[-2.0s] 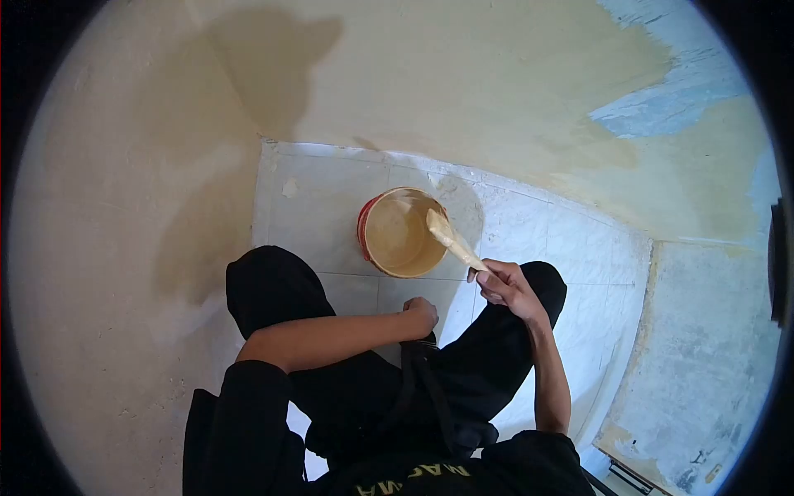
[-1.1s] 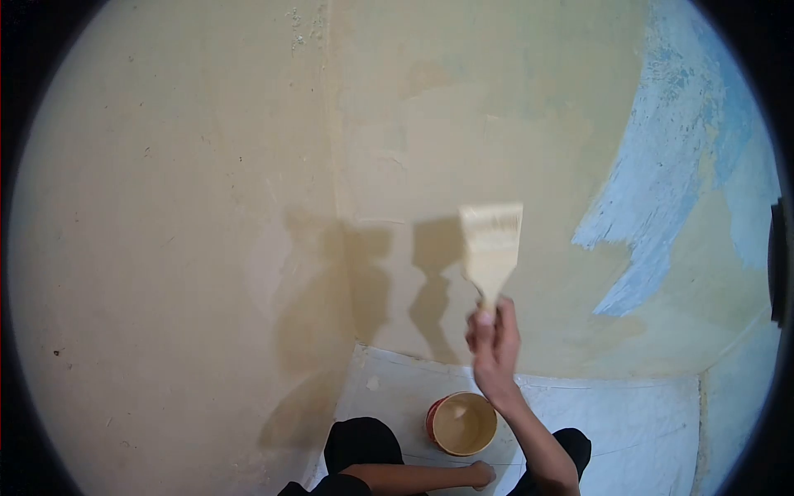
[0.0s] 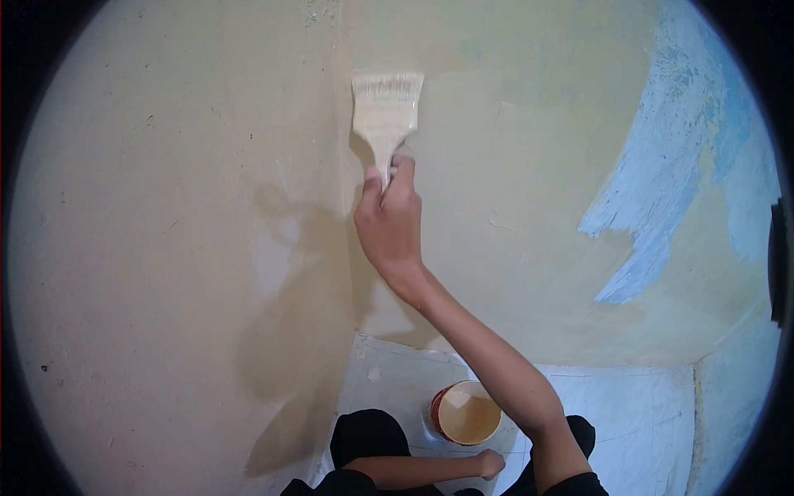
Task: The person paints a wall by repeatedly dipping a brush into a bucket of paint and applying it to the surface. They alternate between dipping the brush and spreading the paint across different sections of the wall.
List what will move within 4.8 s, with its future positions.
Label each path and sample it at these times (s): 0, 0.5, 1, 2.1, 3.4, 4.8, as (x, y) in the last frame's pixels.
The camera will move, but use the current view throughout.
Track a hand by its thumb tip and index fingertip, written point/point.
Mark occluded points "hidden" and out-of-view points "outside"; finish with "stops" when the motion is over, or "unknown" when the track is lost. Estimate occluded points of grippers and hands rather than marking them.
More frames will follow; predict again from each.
wide paint-covered paintbrush: (385, 123) (395, 139) (416, 215) (365, 140) outside (494, 317)
right hand: (376, 171)/(384, 168) (384, 196)/(387, 194) (405, 261)/(406, 256) (360, 187)/(366, 186) (414, 51)/(413, 5) (504, 365)/(499, 339)

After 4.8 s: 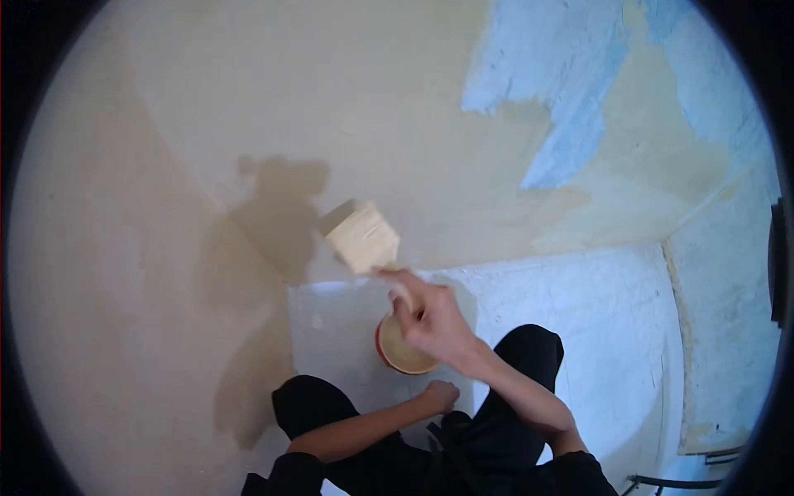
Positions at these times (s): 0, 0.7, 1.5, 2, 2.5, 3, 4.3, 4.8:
wide paint-covered paintbrush: (371, 246) (418, 265) (414, 319) (410, 320) (399, 320) (400, 319) (427, 313) (430, 314)
right hand: (401, 301)/(384, 272) (446, 295)/(446, 278) (428, 326)/(432, 316) (426, 328)/(418, 312) (410, 329)/(418, 326) (406, 328)/(414, 326) (455, 295)/(454, 298) (466, 299)/(464, 310)

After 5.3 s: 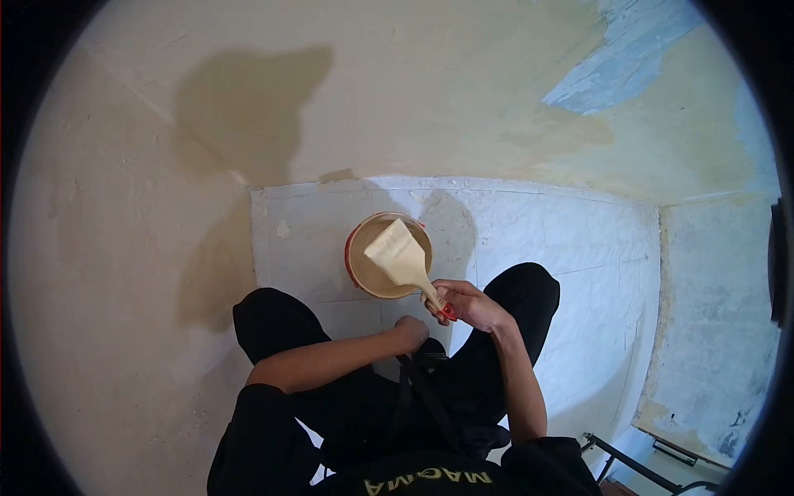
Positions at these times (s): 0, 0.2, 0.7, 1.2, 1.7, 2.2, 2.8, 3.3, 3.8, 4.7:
wide paint-covered paintbrush: (404, 260) (395, 267) (431, 256) (271, 64) hidden hidden hidden hidden hidden hidden
left hand: (411, 341)/(413, 338) (412, 343)/(414, 340) (432, 345)/(437, 341) (432, 333)/(436, 323) (418, 309)/(414, 305) (432, 320)/(430, 311) (435, 324)/(441, 312) (428, 331)/(433, 317) (433, 331)/(436, 318) (436, 328)/(441, 316)
right hand: (441, 289)/(426, 300) (432, 293)/(418, 304) (425, 287)/(434, 312) (331, 199)/(299, 194) unknown

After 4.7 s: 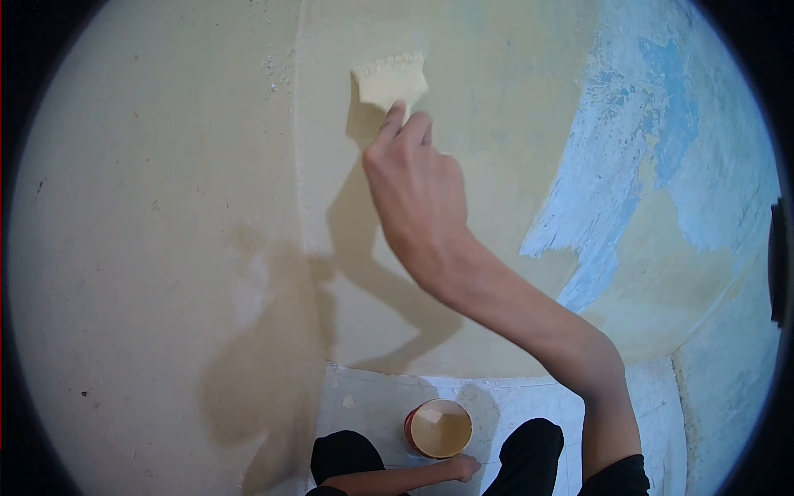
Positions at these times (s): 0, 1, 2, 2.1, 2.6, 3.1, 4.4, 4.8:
wide paint-covered paintbrush: (395, 87) (447, 86) (499, 128) (493, 158) (480, 383) (438, 420) (451, 428) (455, 424)
left hand: (465, 476)/(470, 469) (458, 479)/(462, 474) (456, 481)/(459, 475) (457, 480)/(460, 474) outside/(459, 493) (459, 492)/(466, 486) stops
right hand: (410, 157)/(408, 106) (460, 158)/(459, 101) (503, 187)/(509, 155) (496, 220)/(501, 187) (506, 408)/(503, 389) (452, 427)/(452, 423) (472, 437)/(473, 429) (478, 431)/(480, 437)

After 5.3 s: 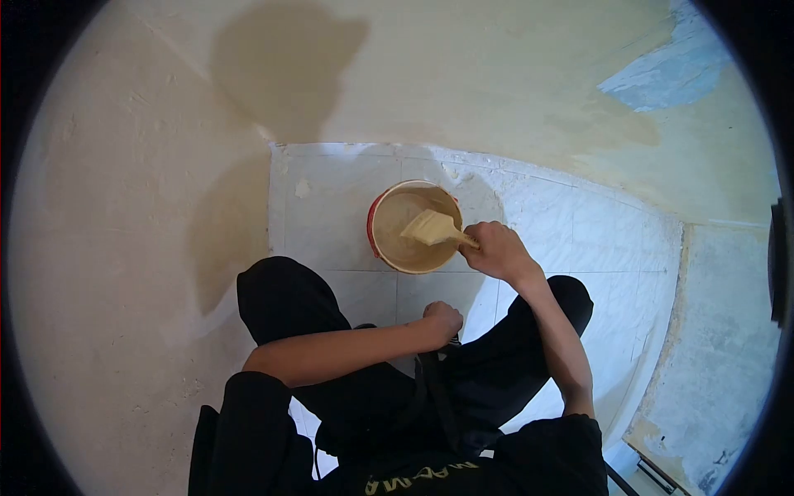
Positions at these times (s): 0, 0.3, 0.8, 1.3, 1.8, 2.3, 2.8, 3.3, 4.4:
wide paint-covered paintbrush: (438, 229) (431, 221) (438, 219) (427, 229) (421, 221) (426, 217) (416, 223) (408, 220) (440, 234)
right hand: (465, 249)/(471, 247) (457, 236)/(464, 242) (462, 233)/(470, 239) (447, 248)/(455, 228) (442, 239)/(456, 234) (439, 228)/(447, 221) (427, 226)/(437, 224) (421, 222)/(432, 223) (475, 260)/(479, 250)

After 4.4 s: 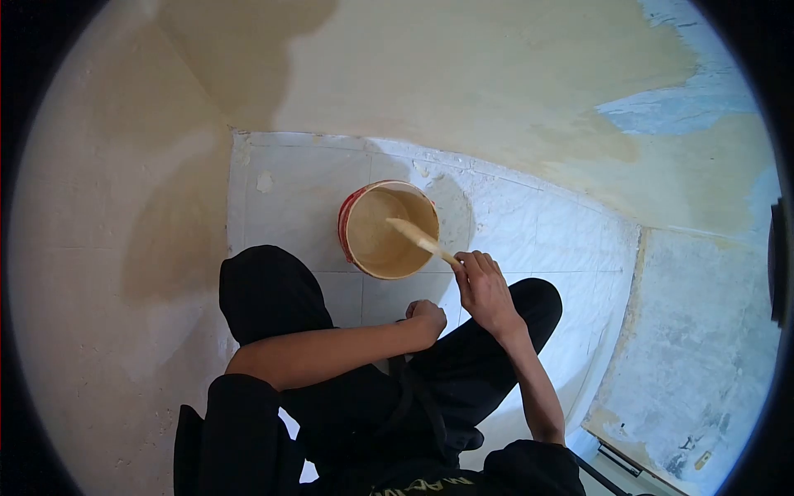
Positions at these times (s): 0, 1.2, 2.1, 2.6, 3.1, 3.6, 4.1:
wide paint-covered paintbrush: (422, 239) (408, 235) (419, 232) (502, 158) hidden hidden hidden
left hand: (421, 336)/(425, 326) (417, 350)/(421, 335) (414, 336)/(419, 330) (419, 334)/(425, 318) (415, 311)/(411, 298) (422, 318)/(423, 306) (422, 326)/(424, 312)
right hand: (458, 268)/(462, 257) (436, 269)/(435, 254) (436, 278)/(444, 260) (474, 238)/(502, 216) unknown

